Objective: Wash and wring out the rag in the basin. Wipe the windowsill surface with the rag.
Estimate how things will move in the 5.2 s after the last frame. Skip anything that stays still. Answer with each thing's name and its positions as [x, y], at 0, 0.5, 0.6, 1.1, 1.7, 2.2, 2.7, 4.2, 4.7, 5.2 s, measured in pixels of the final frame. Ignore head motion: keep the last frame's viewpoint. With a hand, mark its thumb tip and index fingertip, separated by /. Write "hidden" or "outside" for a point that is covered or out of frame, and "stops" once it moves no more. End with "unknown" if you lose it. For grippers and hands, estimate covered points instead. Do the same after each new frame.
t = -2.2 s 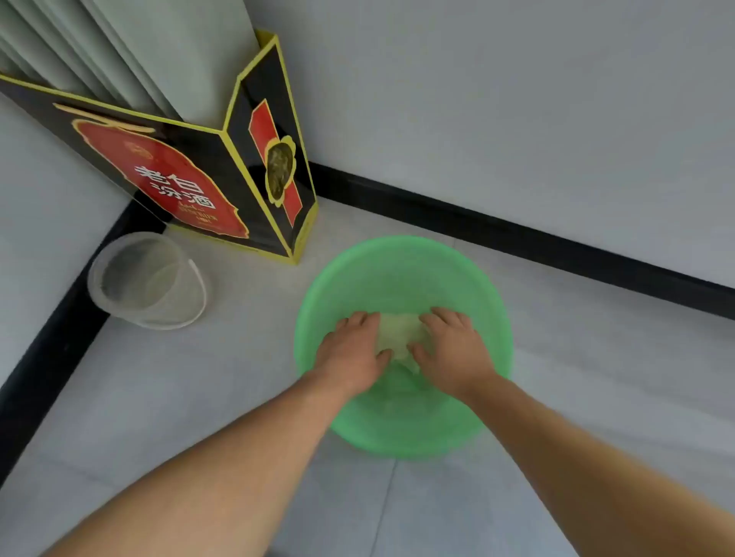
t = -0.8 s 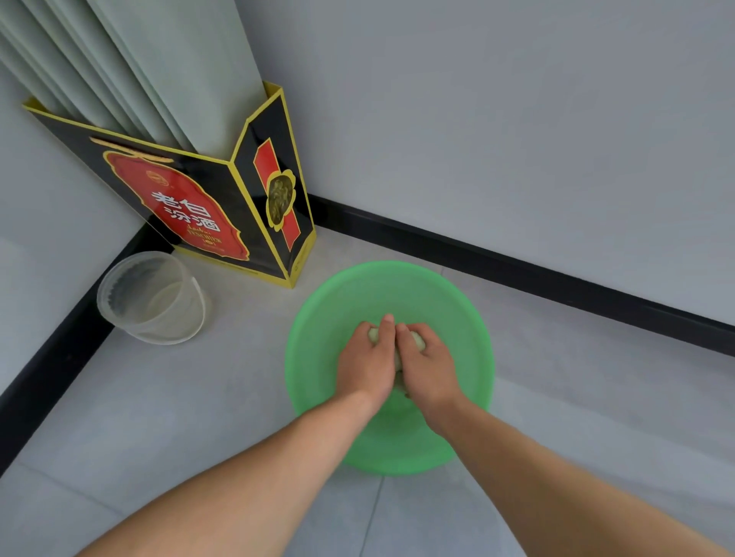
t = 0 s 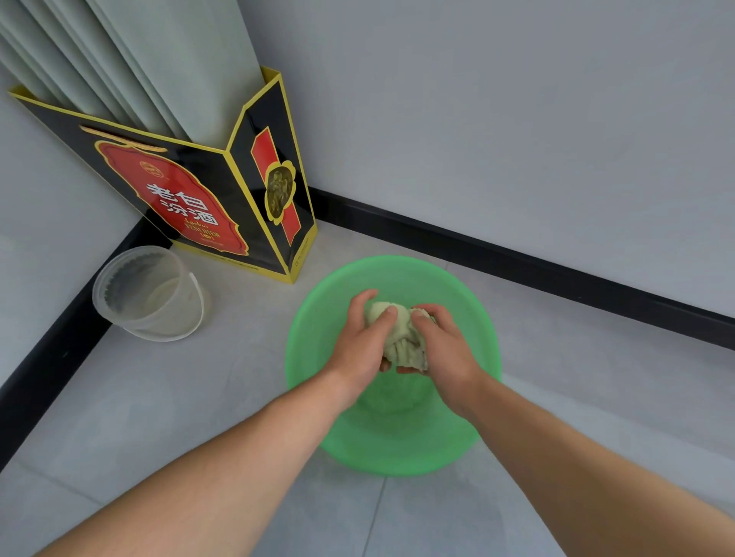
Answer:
left hand: [390, 307]/[385, 294] [398, 298]/[396, 324] [396, 296]/[399, 323] [390, 302]/[402, 327] [391, 297]/[399, 323] [381, 313]/[393, 341] [390, 313]/[380, 320] unknown
right hand: [413, 313]/[404, 313] [406, 299]/[394, 320] [406, 300]/[396, 322] [404, 316]/[405, 334] [401, 299]/[390, 320] [402, 327]/[410, 333] [410, 316]/[416, 317] unknown

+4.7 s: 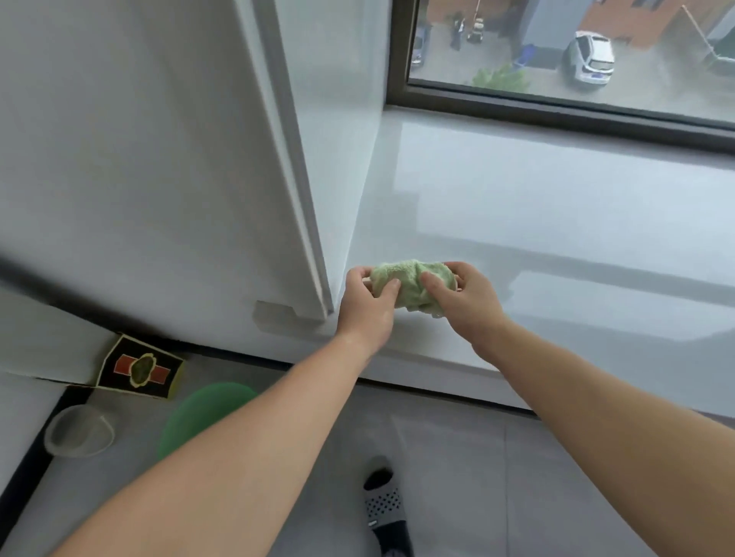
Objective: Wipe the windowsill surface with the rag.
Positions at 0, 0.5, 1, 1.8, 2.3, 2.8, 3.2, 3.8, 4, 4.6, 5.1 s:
light green rag: [412, 286] [411, 238] [428, 157] [417, 117] [421, 149] [437, 165] [434, 183] [399, 207] [400, 183] [427, 255] [423, 280]
left hand: [396, 279]/[379, 272] [388, 220]/[389, 227] [401, 195]/[389, 188] [413, 209]/[393, 186] [415, 206]/[393, 186] [414, 205]/[393, 185] [406, 214]/[386, 195] [407, 280]/[380, 261] [408, 285]/[380, 266] [406, 299]/[380, 283] [414, 329]/[366, 334]
right hand: [423, 273]/[428, 270] [419, 234]/[409, 210] [422, 169]/[410, 144] [411, 126]/[399, 108] [422, 167]/[404, 147] [436, 183]/[418, 164] [432, 201]/[415, 178] [401, 222]/[377, 205] [391, 198]/[378, 174] [427, 282]/[404, 257] [431, 301]/[400, 291]

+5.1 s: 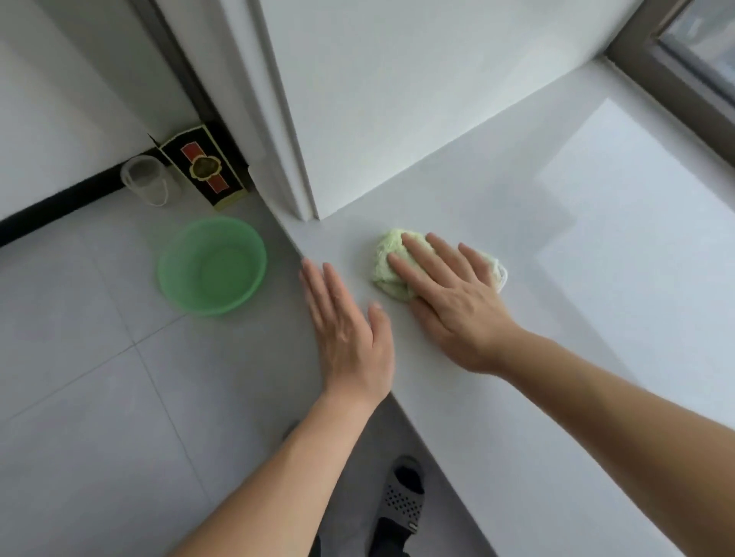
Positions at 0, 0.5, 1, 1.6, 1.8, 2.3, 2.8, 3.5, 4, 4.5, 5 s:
light green rag: [427, 265] [399, 277] [401, 303] [586, 219] [600, 217] [685, 185] [675, 200] [596, 239] [549, 268] [521, 308] [452, 349]
left hand: [370, 303]/[323, 266] [403, 355]/[340, 321] [364, 361]/[332, 324] [479, 268]/[456, 238] [517, 245]/[503, 213] [529, 231]/[537, 193] [529, 229]/[533, 193] [524, 216]/[533, 183] [465, 253]/[482, 215] [463, 238]/[475, 214] [435, 257]/[460, 230]
right hand: [415, 294]/[394, 255] [400, 301]/[365, 278] [414, 322]/[374, 302] [563, 229]/[570, 189] [584, 237]/[579, 200] [661, 191]/[671, 160] [651, 203]/[667, 174] [561, 248]/[579, 213] [512, 283]/[528, 245] [486, 323]/[502, 282] [414, 367]/[430, 324]

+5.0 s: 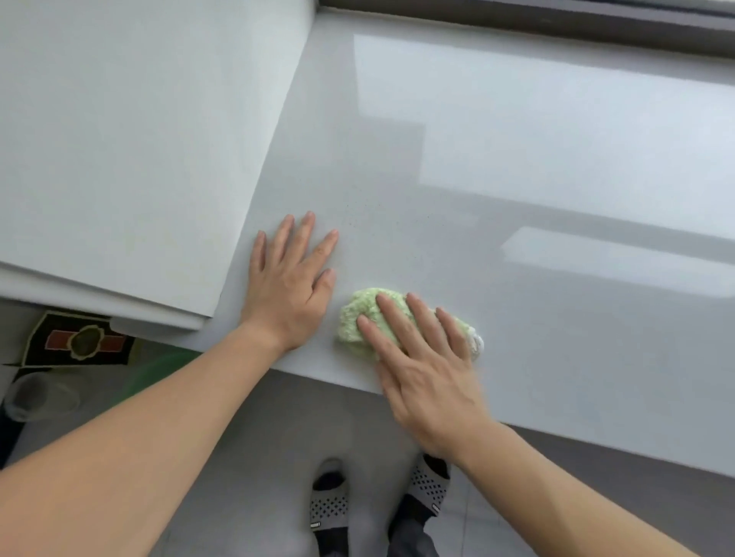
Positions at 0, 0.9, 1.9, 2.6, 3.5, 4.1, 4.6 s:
light green rag: [399, 325] [469, 340] [540, 156] [488, 108] [516, 78] [559, 107] [583, 145]
left hand: [327, 267]/[329, 228] [391, 266]/[390, 228] [411, 242]/[406, 201] [442, 173]/[430, 134] stops
right hand: [384, 364]/[367, 321] [450, 369]/[443, 317] [517, 172]/[520, 134] [471, 129]/[462, 96] [497, 96]/[496, 63] [540, 126]/[541, 92] [559, 164]/[561, 127]

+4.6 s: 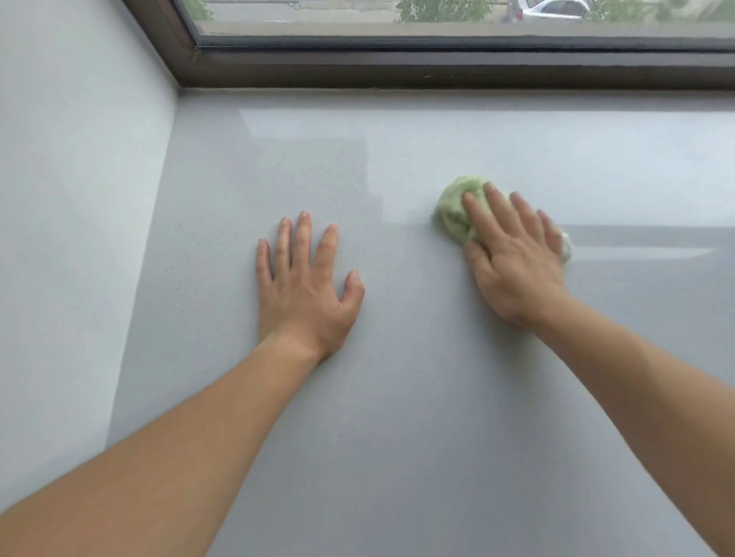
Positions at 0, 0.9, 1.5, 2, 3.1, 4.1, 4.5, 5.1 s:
light green rag: [491, 218] [508, 392] [568, 442] [589, 407] [510, 182] [551, 150] [566, 195] [648, 219]
left hand: [349, 273]/[325, 226] [391, 442]/[374, 372] [396, 436]/[373, 370] [406, 404]/[381, 353] [469, 284]/[433, 257] [489, 251]/[462, 208] [491, 250]/[463, 206] [491, 249]/[460, 215]
right hand: [471, 242]/[466, 198] [491, 432]/[472, 378] [540, 473]/[538, 411] [566, 431]/[566, 373] [496, 203]/[473, 173] [544, 168]/[528, 135] [557, 220]/[537, 183] [628, 244]/[618, 201]

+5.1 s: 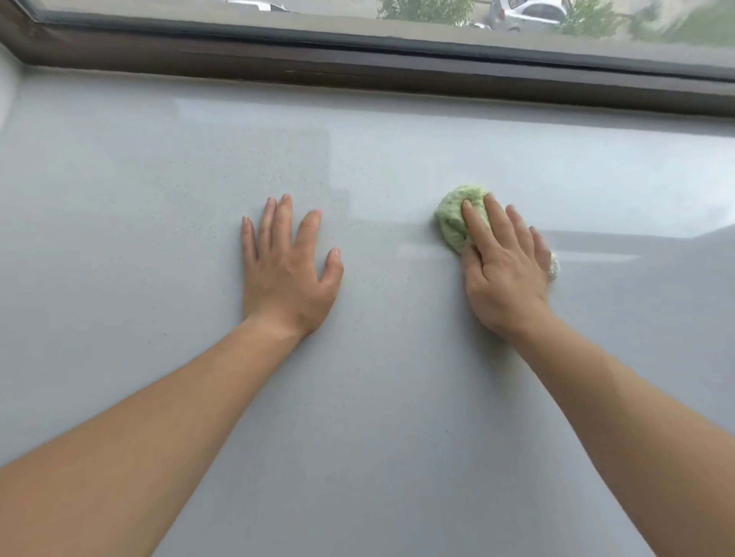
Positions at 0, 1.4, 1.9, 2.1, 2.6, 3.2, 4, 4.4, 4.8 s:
light green rag: [486, 227] [453, 498] [524, 455] [538, 396] [518, 276] [463, 240] [454, 121] [534, 126] [554, 135]
left hand: [330, 252]/[310, 215] [362, 412]/[347, 351] [364, 417]/[354, 353] [374, 402]/[354, 345] [403, 322]/[376, 270] [404, 311]/[376, 270] [423, 237]/[393, 195] stops
right hand: [468, 250]/[462, 207] [438, 535]/[417, 477] [509, 483]/[495, 425] [510, 416]/[514, 362] [495, 296]/[495, 249] [451, 270]/[427, 234] [436, 135]/[428, 101] [518, 136]/[517, 103] [535, 144]/[538, 112]

